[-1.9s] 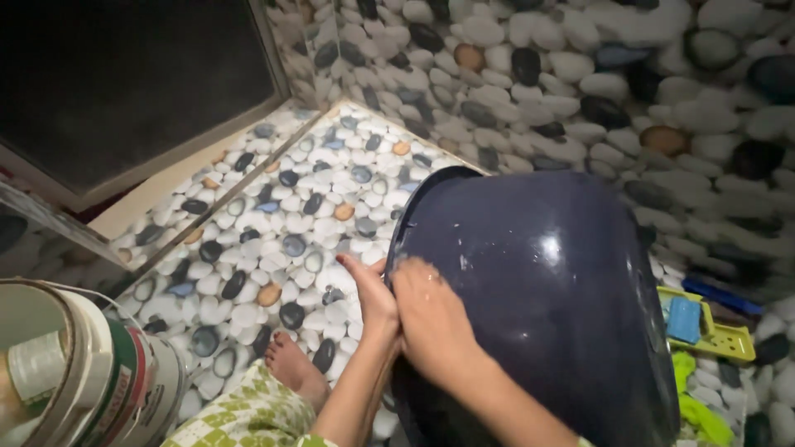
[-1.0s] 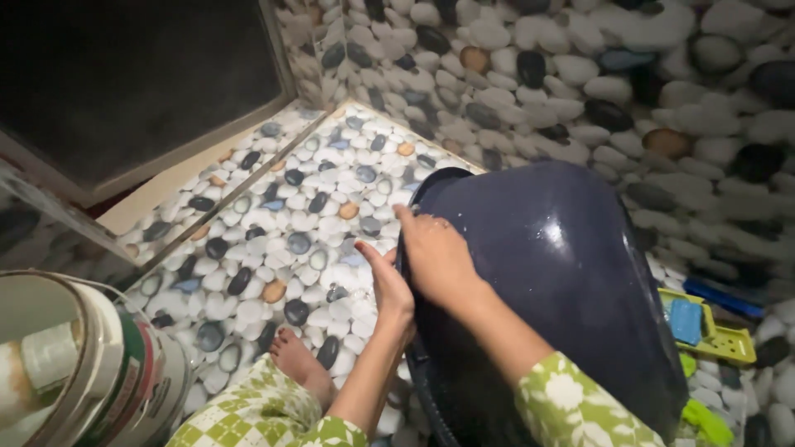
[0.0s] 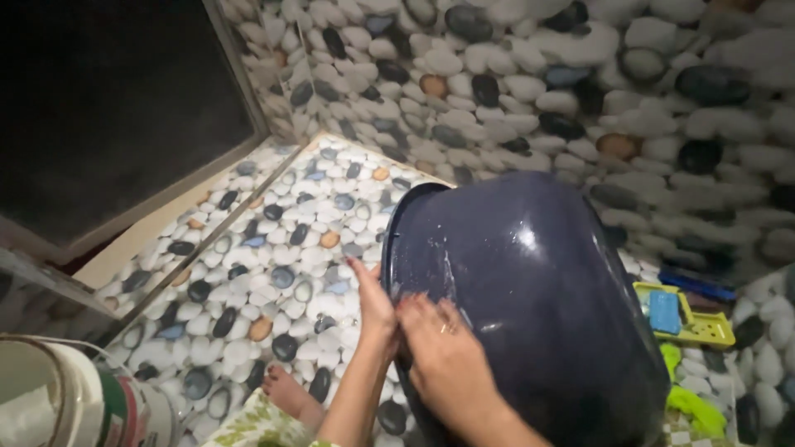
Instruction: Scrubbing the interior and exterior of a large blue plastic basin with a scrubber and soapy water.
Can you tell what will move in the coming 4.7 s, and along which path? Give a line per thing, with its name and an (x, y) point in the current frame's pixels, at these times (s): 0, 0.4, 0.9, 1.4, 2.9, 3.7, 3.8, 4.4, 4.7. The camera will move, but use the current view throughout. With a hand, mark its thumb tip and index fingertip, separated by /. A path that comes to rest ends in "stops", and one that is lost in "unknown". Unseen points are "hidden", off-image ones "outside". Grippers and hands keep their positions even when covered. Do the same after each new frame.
large dark blue plastic basin: (524, 308) (532, 316) (525, 316) (501, 279) (522, 312) (521, 313) (525, 313) (515, 300) (521, 304)
steel wool scrubber: (405, 299) (471, 248) (478, 278) hidden hidden hidden hidden hidden hidden
left hand: (348, 258)/(401, 258) (380, 267)/(415, 270) (399, 256)/(408, 294) (380, 265)/(396, 285) (360, 317)/(385, 319) (347, 270)/(398, 267) (340, 270)/(397, 266) (330, 273)/(392, 263) (340, 277)/(390, 269)
right hand: (420, 340)/(406, 299) (479, 275)/(477, 233) (482, 309)/(476, 261) (392, 234)/(396, 192) (386, 335)/(379, 297) (399, 283)/(402, 248) (402, 319)/(396, 272) (399, 327)/(387, 287) (390, 259)/(390, 248)

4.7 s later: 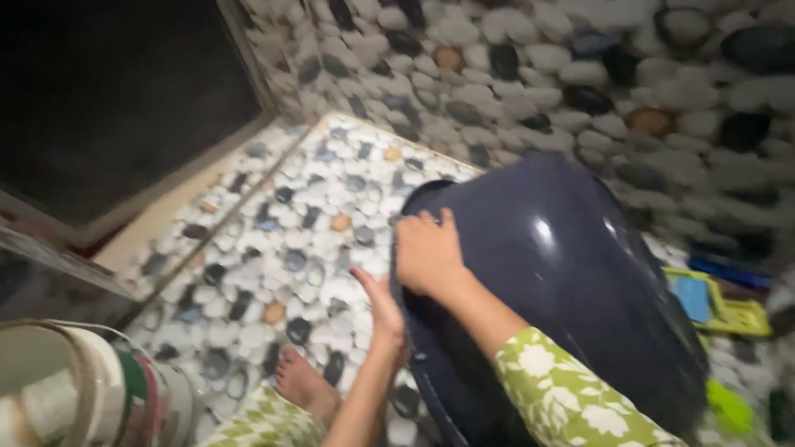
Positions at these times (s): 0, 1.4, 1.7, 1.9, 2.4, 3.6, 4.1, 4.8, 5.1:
large dark blue plastic basin: (547, 304) (555, 321) (579, 323) (587, 317) (567, 311) (565, 310) (568, 307) (565, 308) (557, 306)
steel wool scrubber: hidden (444, 298) (456, 339) (453, 294) hidden hidden hidden hidden hidden
left hand: (354, 272)/(407, 264) (381, 297)/(426, 300) (413, 273)/(462, 283) (415, 270)/(451, 281) (404, 267)/(440, 274) (400, 274)/(430, 302) (392, 279)/(421, 290) (392, 285)/(415, 284) (391, 285)/(425, 278)
right hand: (406, 255)/(407, 243) (458, 341)/(445, 298) (486, 388)/(460, 338) (457, 336)/(449, 293) (448, 253)/(454, 235) (435, 234)/(442, 214) (426, 232)/(431, 217) (441, 219)/(448, 208) (430, 305)/(427, 271)

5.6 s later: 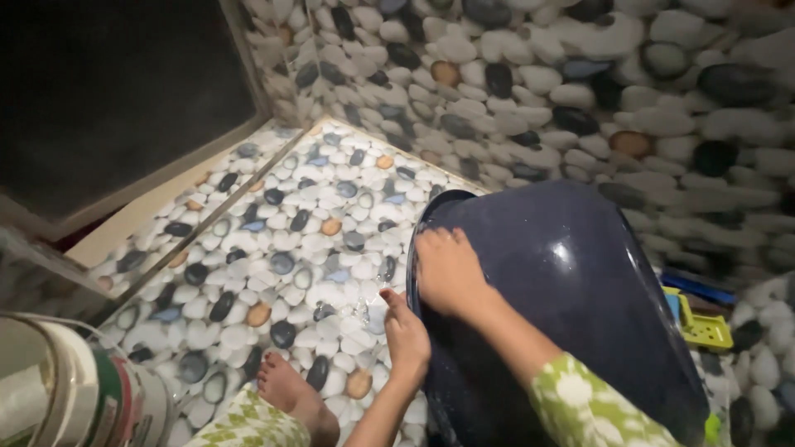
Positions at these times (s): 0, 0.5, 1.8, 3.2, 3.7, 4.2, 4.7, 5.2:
large dark blue plastic basin: (553, 313) (525, 276) (550, 312) (556, 316) (556, 314) (560, 313) (555, 312) (560, 318)
left hand: (390, 290)/(418, 289) (412, 345)/(390, 328) (398, 295)/(435, 293) (400, 281)/(432, 280) (397, 277)/(424, 285) (402, 284)/(418, 292) (399, 278)/(414, 275) (396, 279)/(413, 265)
right hand: (424, 264)/(426, 250) (397, 312)/(405, 282) (434, 371)/(416, 329) (462, 330)/(443, 289) (434, 315)/(419, 280) (418, 258)/(421, 242) (433, 323)/(421, 281) (426, 267)/(425, 246)

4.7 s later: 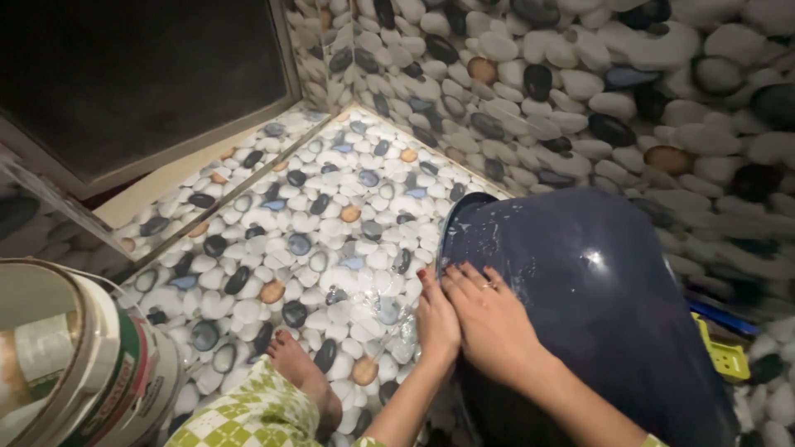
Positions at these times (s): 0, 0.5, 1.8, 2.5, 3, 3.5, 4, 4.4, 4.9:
large dark blue plastic basin: (578, 319) (583, 325) (572, 317) (576, 323) (582, 326) (581, 319) (598, 322) (614, 328) (628, 346)
steel wool scrubber: hidden hidden (507, 206) (575, 196) (550, 215) (562, 197) (632, 211) (584, 276) (614, 266)
left hand: (422, 270)/(434, 269) (419, 270)/(434, 259) (448, 277)/(450, 266) (443, 268)/(439, 267) (440, 268)/(437, 256) (444, 264)/(439, 259) (459, 262)/(447, 268) (480, 266)/(463, 272) (492, 266)/(474, 268)
right hand: (453, 318)/(444, 275) (449, 261)/(450, 241) (510, 210)/(515, 202) (583, 193)/(595, 204) (560, 218)/(567, 206) (561, 205)/(570, 199) (633, 211)/(634, 208) (602, 301)/(593, 245) (634, 284)/(636, 240)

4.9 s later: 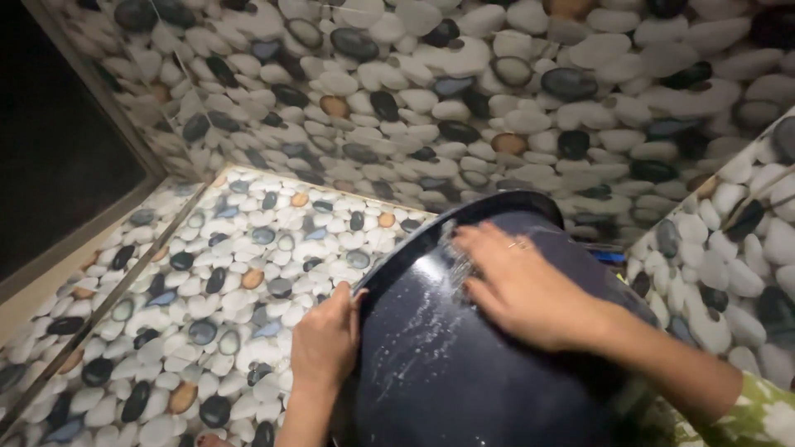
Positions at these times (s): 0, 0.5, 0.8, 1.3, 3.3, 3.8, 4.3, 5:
large dark blue plastic basin: (497, 329) (477, 316) (464, 315) (450, 309) hidden (351, 321) (451, 343) (409, 343)
steel wool scrubber: (460, 263) (483, 198) (431, 226) (432, 248) (589, 283) (630, 271) (482, 261) (327, 342)
left hand: (362, 295)/(348, 301) (342, 291)/(329, 305) (319, 295)/(309, 312) (307, 300)/(300, 315) unknown
right hand: (478, 275)/(471, 233) (488, 212)/(495, 206) (443, 234)/(437, 209) (454, 260)/(440, 228) (586, 297)/(583, 283) (647, 250)/(614, 251) (500, 272)/(484, 245) (339, 370)/(319, 315)

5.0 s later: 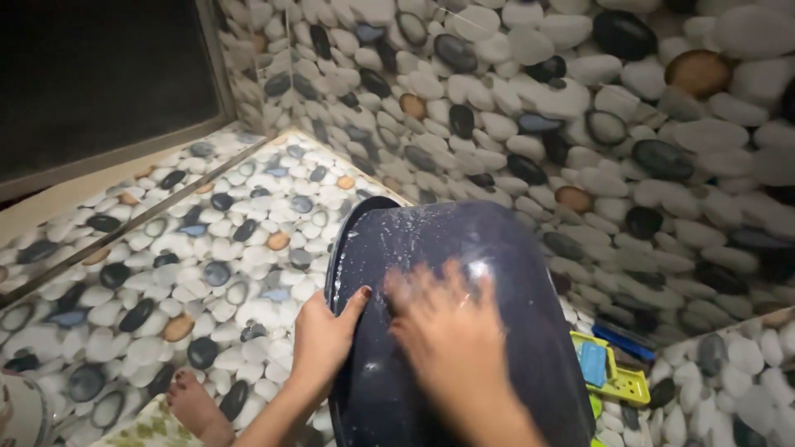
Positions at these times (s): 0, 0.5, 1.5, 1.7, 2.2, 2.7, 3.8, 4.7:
large dark blue plastic basin: (453, 325) (467, 318) (451, 321) (460, 318) (460, 308) (440, 316) (448, 319) (458, 323)
steel wool scrubber: (395, 298) (430, 279) (501, 241) (414, 305) (396, 272) (485, 252) (437, 261) (590, 271)
left hand: (362, 290)/(352, 298) (377, 287)/(354, 286) (370, 283)/(356, 288) (365, 282)/(345, 291) (365, 282)/(352, 288) (338, 262)/(327, 279) (325, 268)/(320, 273) (329, 269)/(322, 271)
right hand: (398, 324)/(394, 274) (430, 280)/(436, 242) (508, 260)/(515, 225) (438, 340)/(432, 295) (408, 299)/(398, 263) (496, 278)/(488, 237) (453, 277)/(443, 253) (595, 285)/(595, 265)

